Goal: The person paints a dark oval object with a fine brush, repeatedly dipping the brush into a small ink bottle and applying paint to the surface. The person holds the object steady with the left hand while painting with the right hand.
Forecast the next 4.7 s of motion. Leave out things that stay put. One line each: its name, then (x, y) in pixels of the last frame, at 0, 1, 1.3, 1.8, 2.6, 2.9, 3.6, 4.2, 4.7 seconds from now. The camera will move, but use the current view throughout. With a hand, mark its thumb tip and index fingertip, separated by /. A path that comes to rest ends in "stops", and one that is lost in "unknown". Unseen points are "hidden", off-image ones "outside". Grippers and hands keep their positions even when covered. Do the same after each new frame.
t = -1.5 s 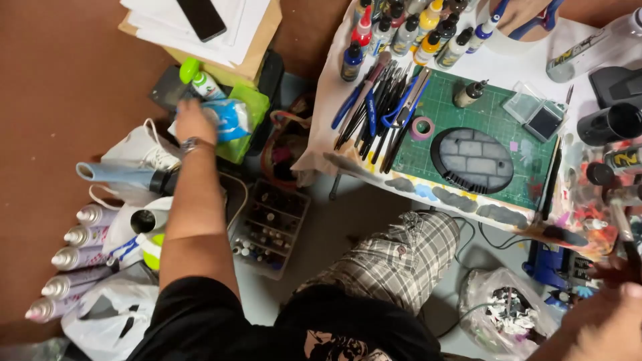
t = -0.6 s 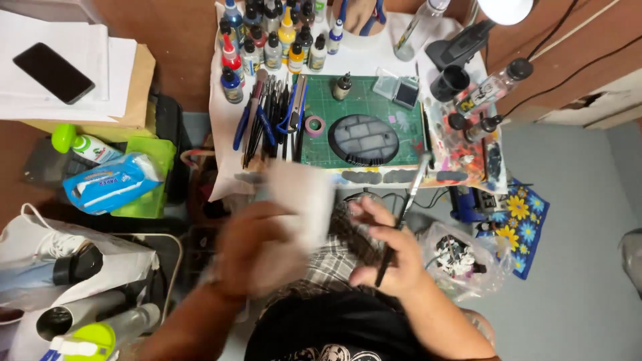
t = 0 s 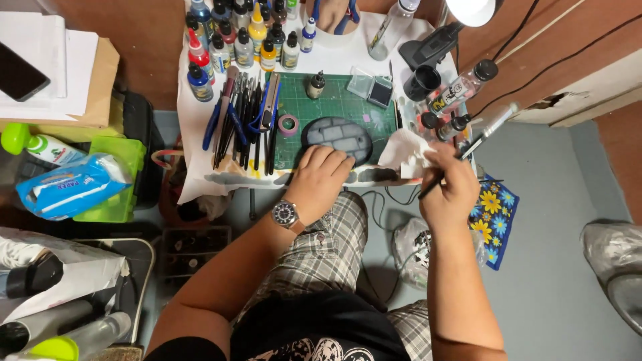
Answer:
black-handled paintbrush: (468, 149) (366, 130) (402, 111) (399, 116) (367, 117) (360, 106) (347, 99) (414, 141) (423, 196)
white wet wipe: (404, 152) (349, 144) (372, 121) (370, 122) (343, 120) (334, 113) (327, 113) (383, 124) (365, 208)
left hand: (350, 172)/(352, 158) (352, 177)/(339, 157) (350, 175)/(338, 156) (350, 175)/(338, 156) (350, 175)/(338, 157) (350, 176)/(339, 157) (349, 176)/(338, 157) (354, 175)/(338, 150) (348, 207)/(362, 196)
right hand: (431, 164)/(428, 156) (362, 149)/(353, 155) (383, 136)/(375, 136) (381, 140)/(372, 139) (361, 141)/(351, 137) (352, 129)/(337, 122) (349, 126)/(336, 122) (403, 138)/(399, 122) (387, 212)/(388, 202)

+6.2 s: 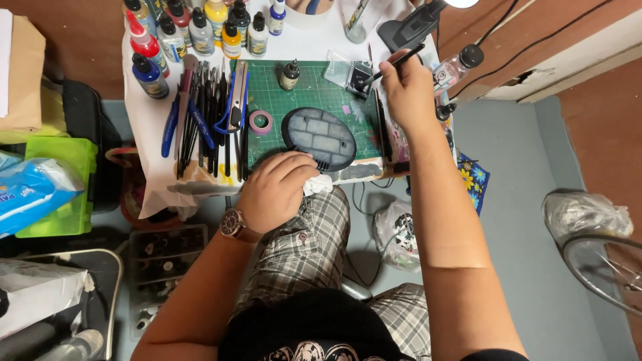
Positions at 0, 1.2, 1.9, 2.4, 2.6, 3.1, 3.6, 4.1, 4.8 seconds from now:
black-handled paintbrush: (393, 66) (402, 82) (430, 104) (430, 109) (424, 111) (424, 108) (396, 105) (365, 92) (342, 94)
right hand: (387, 64)/(389, 68) (396, 81)/(394, 81) (423, 102)/(422, 98) (422, 109)/(420, 106) (420, 110)/(417, 108) (422, 108)/(421, 108) (391, 97)/(385, 104) (355, 87)/(355, 98) (334, 91)/(332, 101)

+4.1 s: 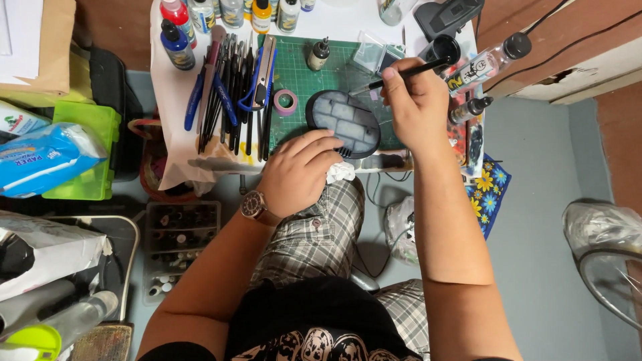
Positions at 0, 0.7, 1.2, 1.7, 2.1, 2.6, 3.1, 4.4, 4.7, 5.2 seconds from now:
black-handled paintbrush: (399, 76) (376, 76) (370, 75) (369, 76) (363, 81) (368, 86) (385, 99) (416, 115) stops
white wet wipe: (340, 172) (341, 167) (341, 168) (341, 168) (340, 169) (340, 168) (352, 178) (325, 111) (328, 104) (336, 99)
left hand: (324, 161)/(340, 160) (328, 157)/(339, 157) (327, 157)/(338, 158) (327, 157)/(338, 157) (326, 158)/(338, 158) (325, 159)/(339, 157) (334, 168)/(349, 164) (310, 109)/(315, 116) (315, 99)/(318, 106) (327, 94)/(329, 102)
right hand: (390, 69)/(388, 82) (367, 72)/(364, 84) (360, 71)/(358, 80) (359, 72)/(356, 82) (354, 77)/(353, 90) (353, 87)/(351, 99) (376, 90)/(373, 98) (430, 111)/(415, 108) stops

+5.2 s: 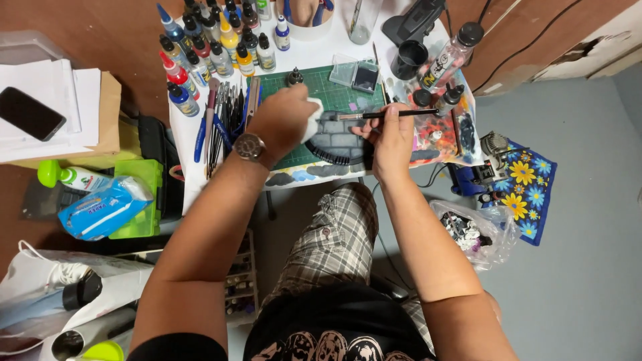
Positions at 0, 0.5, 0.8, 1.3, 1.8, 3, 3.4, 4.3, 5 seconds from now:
black-handled paintbrush: (387, 114) (371, 98) (361, 95) (351, 99) (365, 92) (401, 121) (400, 119) (378, 101) (385, 98)
white wet wipe: (313, 116) (312, 127) (313, 127) (314, 127) (314, 126) (342, 127) (321, 118) (331, 127) (329, 130)
left hand: (304, 114)/(308, 120) (305, 121)/(301, 131) (308, 120)/(301, 132) (307, 121)/(301, 133) (306, 121)/(302, 132) (334, 120)/(333, 126) (312, 112)/(318, 120) (322, 124)/(320, 131) (320, 125)/(320, 134)
right hand: (395, 109)/(382, 110) (369, 92)/(362, 100) (358, 90)/(355, 97) (348, 93)/(347, 99) (362, 88)/(359, 95) (410, 119)/(400, 114) (408, 117)/(398, 113) (373, 98)/(371, 103) (379, 93)/(380, 97)

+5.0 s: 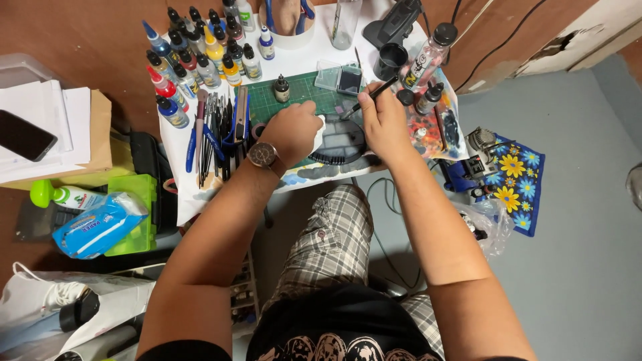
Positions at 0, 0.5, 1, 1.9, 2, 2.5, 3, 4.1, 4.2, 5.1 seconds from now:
black-handled paintbrush: (369, 97) (395, 106) (406, 112) (402, 121) (400, 114) (381, 101) (369, 106) (379, 99) (392, 104) (387, 120)
white wet wipe: (318, 131) (328, 126) (341, 124) (336, 122) (336, 121) (337, 127) (329, 131) (325, 124) (331, 126) (348, 128)
left hand: (309, 127)/(309, 136) (319, 121)/(318, 130) (334, 121)/(330, 128) (327, 119)/(323, 127) (328, 120)/(325, 129) (331, 124)/(327, 132) (328, 120)/(321, 132) (315, 116)/(327, 119) (323, 121)/(328, 126) (346, 121)/(345, 129)
right hand: (363, 92)/(364, 97) (396, 102)/(389, 106) (407, 108)/(399, 110) (404, 115)/(397, 114) (401, 111)/(394, 112) (374, 97)/(377, 99) (361, 101)/(364, 105) (377, 94)/(373, 97) (393, 100)/(385, 103) (387, 120)/(382, 113)

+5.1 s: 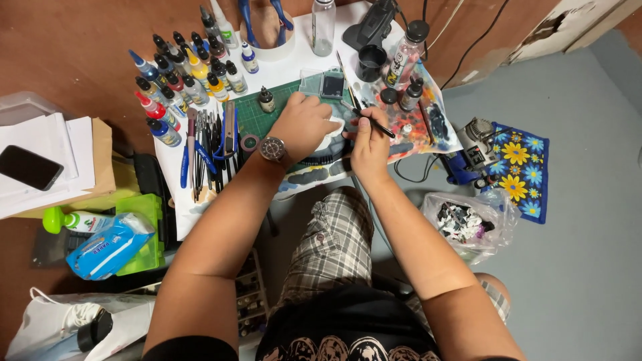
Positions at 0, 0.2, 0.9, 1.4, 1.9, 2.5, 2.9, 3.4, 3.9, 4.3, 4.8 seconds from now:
black-handled paintbrush: (368, 119) (368, 122) (366, 122) (363, 121) (361, 120) (360, 121) (360, 122) (316, 113) (308, 113) (311, 109) (337, 104)
white wet wipe: (332, 130) (335, 131) (312, 126) (315, 136) (291, 146) (298, 143) (281, 144) (279, 142) (278, 142) (279, 144) (294, 135)
left hand: (329, 124)/(329, 132) (330, 123)/(331, 131) (308, 124)/(306, 134) (311, 128)/(309, 139) (280, 144)/(284, 150) (286, 145)/(289, 151) (267, 150)/(275, 155) (268, 150)/(275, 151) (271, 146)/(272, 154) (270, 147)/(273, 153) (283, 135)/(291, 134)
right hand: (368, 119)/(363, 112) (368, 119)/(364, 113) (365, 119)/(361, 114) (362, 119)/(359, 114) (362, 119)/(358, 114) (361, 121)/(357, 117) (362, 122)/(358, 117) (309, 112)/(311, 115) (299, 112)/(301, 114) (302, 106)/(304, 109) (335, 98)/(329, 105)

